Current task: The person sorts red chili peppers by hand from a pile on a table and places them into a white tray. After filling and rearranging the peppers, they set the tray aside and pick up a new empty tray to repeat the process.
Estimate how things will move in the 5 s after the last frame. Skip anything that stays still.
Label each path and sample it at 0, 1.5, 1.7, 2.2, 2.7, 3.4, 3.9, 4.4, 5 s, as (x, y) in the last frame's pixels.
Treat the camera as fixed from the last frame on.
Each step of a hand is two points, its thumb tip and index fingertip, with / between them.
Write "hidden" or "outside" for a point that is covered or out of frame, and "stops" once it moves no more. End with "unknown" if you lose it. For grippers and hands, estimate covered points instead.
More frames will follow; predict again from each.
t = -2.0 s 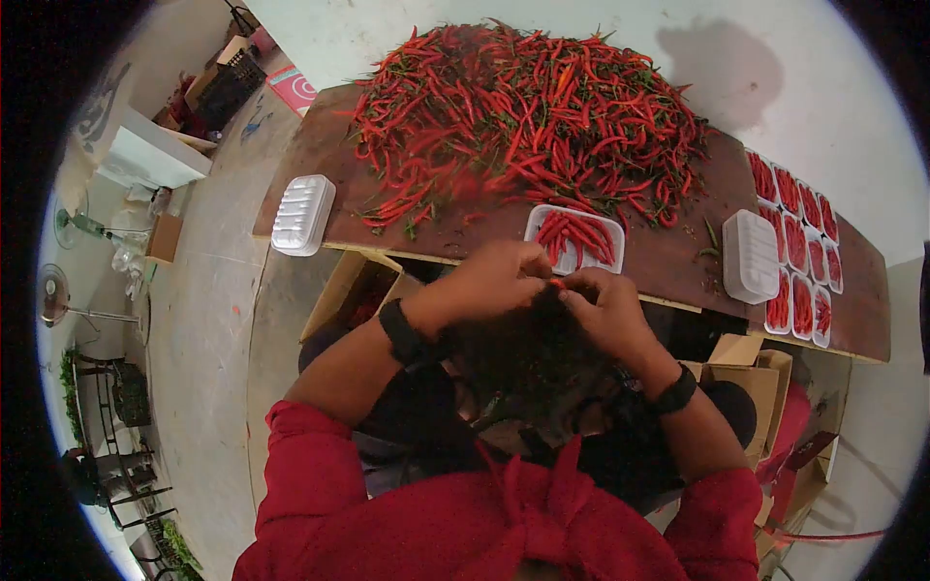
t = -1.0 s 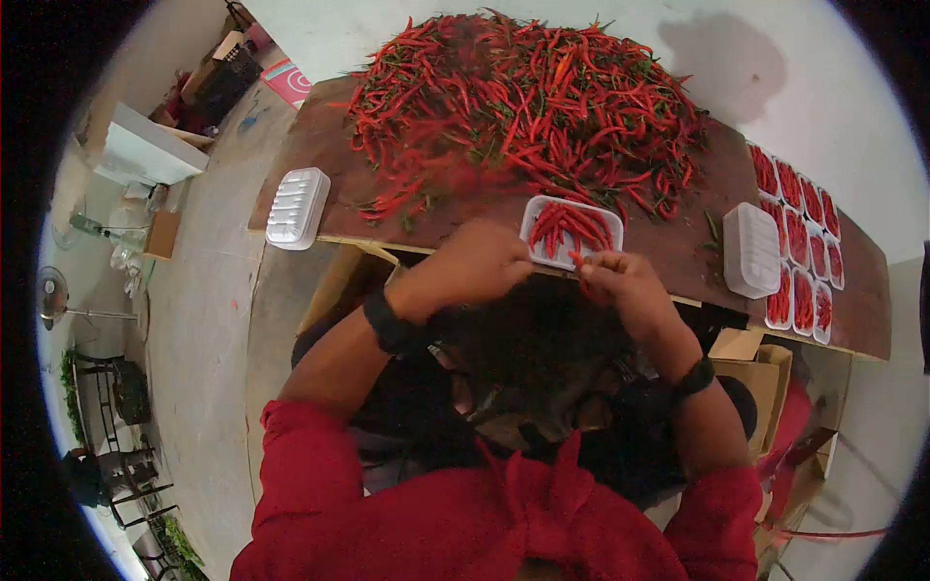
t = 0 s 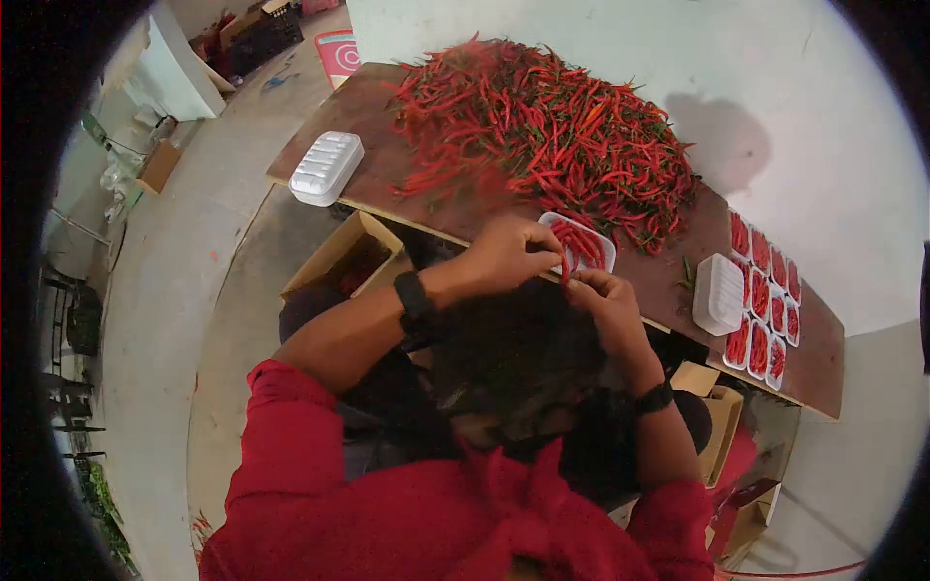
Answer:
left hand: (558, 263)/(556, 259) (558, 235)/(561, 228) (558, 235)/(561, 228) (559, 232)/(561, 221) (555, 225)/(557, 217) (479, 185)/(482, 168) (529, 280)/(550, 271) (550, 272)/(556, 262) (546, 275)/(546, 266)
right hand: (570, 284)/(564, 285) (587, 249)/(592, 247) (587, 245)/(593, 244) (588, 241)/(594, 241) (585, 241)/(594, 241) (606, 252)/(613, 249) (561, 295)/(566, 278) (563, 295)/(561, 290) (569, 296)/(572, 292)

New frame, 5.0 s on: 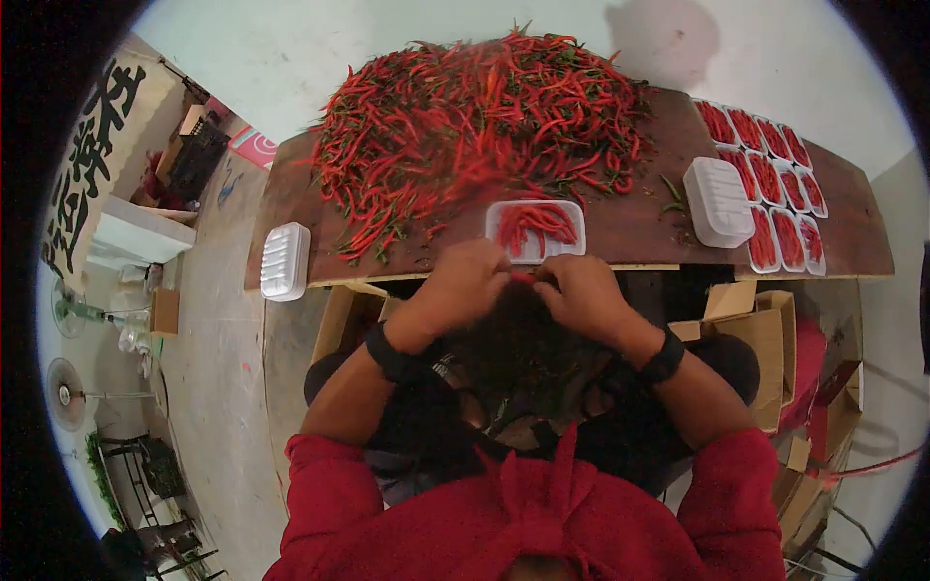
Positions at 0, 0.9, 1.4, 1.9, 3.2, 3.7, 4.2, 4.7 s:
red chili pepper: (522, 277) (526, 253) (538, 235) hidden hidden hidden hidden hidden
left hand: (504, 277)/(502, 267) (517, 246)/(510, 234) (533, 231)/(529, 216) (514, 219)/(513, 201) (519, 221)/(524, 206) (516, 221)/(521, 207) (410, 196)/(406, 183) (411, 226)/(408, 215)
right hand: (539, 287)/(543, 280) (535, 273)/(544, 265) (540, 252)/(547, 242) (554, 241)/(560, 232) (551, 250)/(556, 239) (553, 248)/(555, 233) (581, 223)/(586, 215) (572, 238)/(579, 229)

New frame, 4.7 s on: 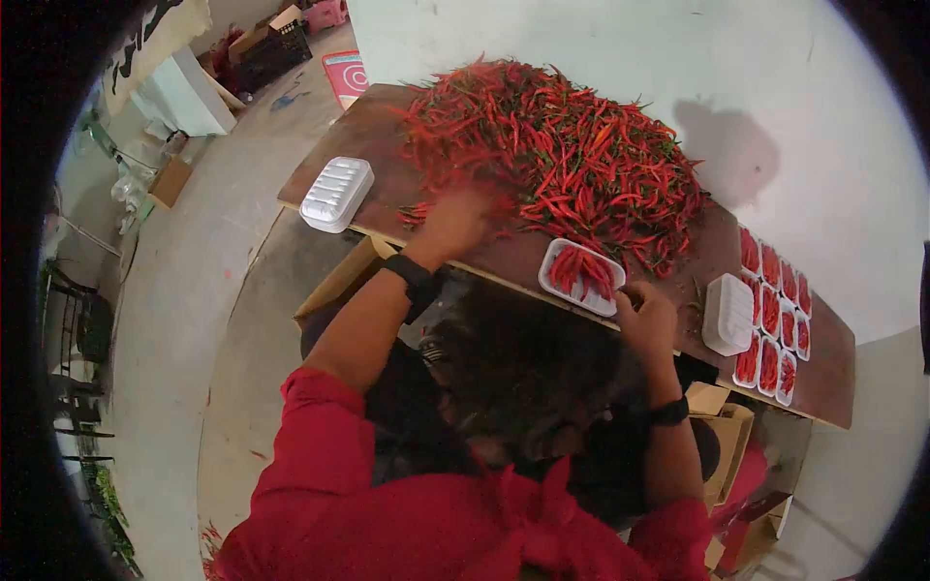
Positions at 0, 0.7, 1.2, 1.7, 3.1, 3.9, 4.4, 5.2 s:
red chili pepper: hidden hidden hidden hidden (535, 311) (555, 315) (562, 312) (586, 295)
left hand: (483, 222)/(484, 211) (490, 232)/(491, 217) (516, 251)/(528, 241) (421, 235)/(420, 229) (510, 306)/(514, 299) (535, 311)/(533, 305) (527, 295)/(522, 289) (572, 296)/(572, 285)
right hand: (619, 296)/(624, 291) (601, 308)/(607, 303) (592, 303)/(593, 297) (563, 290)/(566, 283) (554, 321)/(556, 308) (570, 324)/(573, 315) (571, 325)/(574, 317) (598, 305)/(602, 296)

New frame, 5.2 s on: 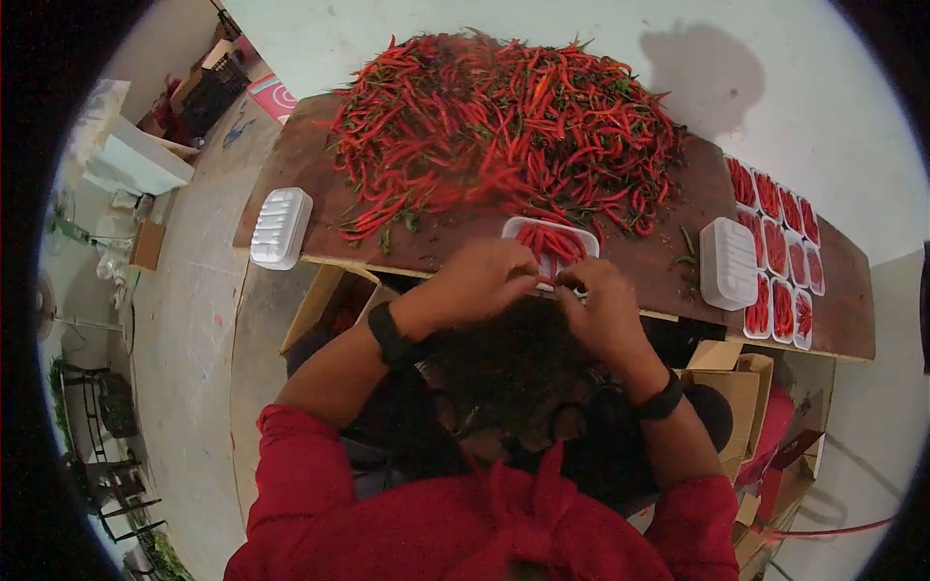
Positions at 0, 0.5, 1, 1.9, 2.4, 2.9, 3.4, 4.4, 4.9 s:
red chili pepper: (548, 282) (549, 258) (554, 252) hidden hidden hidden hidden hidden hidden
left hand: (530, 287)/(529, 274) (525, 261)/(527, 245) (545, 248)/(544, 239) (531, 240)/(529, 230) (536, 241)/(539, 232) (544, 241)/(544, 234) (549, 246)/(558, 233) (570, 277)/(587, 231) (570, 278)/(585, 227)
right hand: (564, 291)/(566, 279) (566, 274)/(571, 266) (559, 268)/(564, 257) (553, 263)/(563, 260) (552, 265)/(564, 263) (553, 268)/(563, 265) (553, 262)/(563, 258) (596, 256)/(602, 262) (585, 270)/(591, 270)

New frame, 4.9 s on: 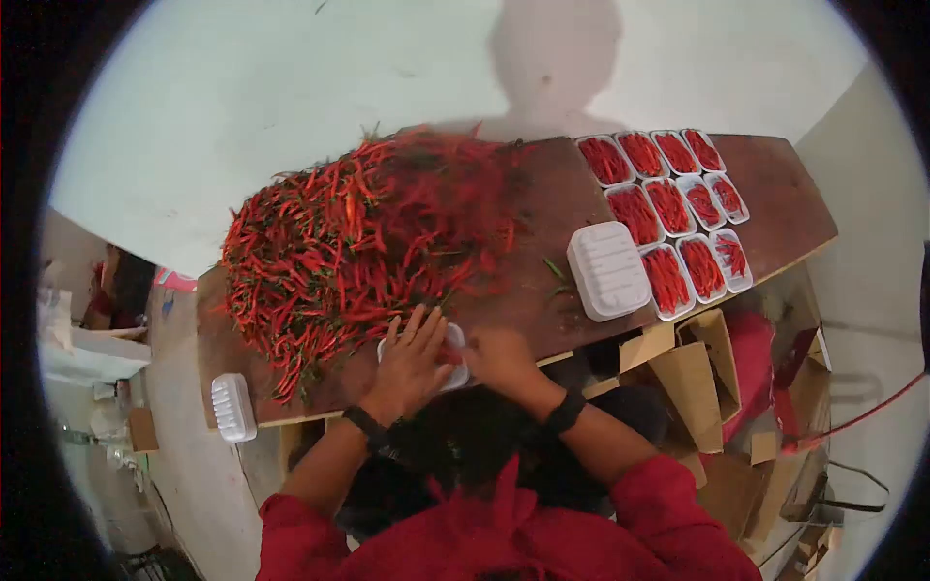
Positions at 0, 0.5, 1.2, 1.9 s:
white tray of red chilies: (427, 357) (433, 346) (436, 340) (635, 214)
left hand: (451, 365)/(444, 316) (426, 348)/(414, 307) (368, 356)/(362, 341) (506, 336)/(498, 316)
right hand: (462, 351)/(473, 344) (463, 350)/(480, 342) (473, 347)/(479, 339) (676, 256)/(674, 248)

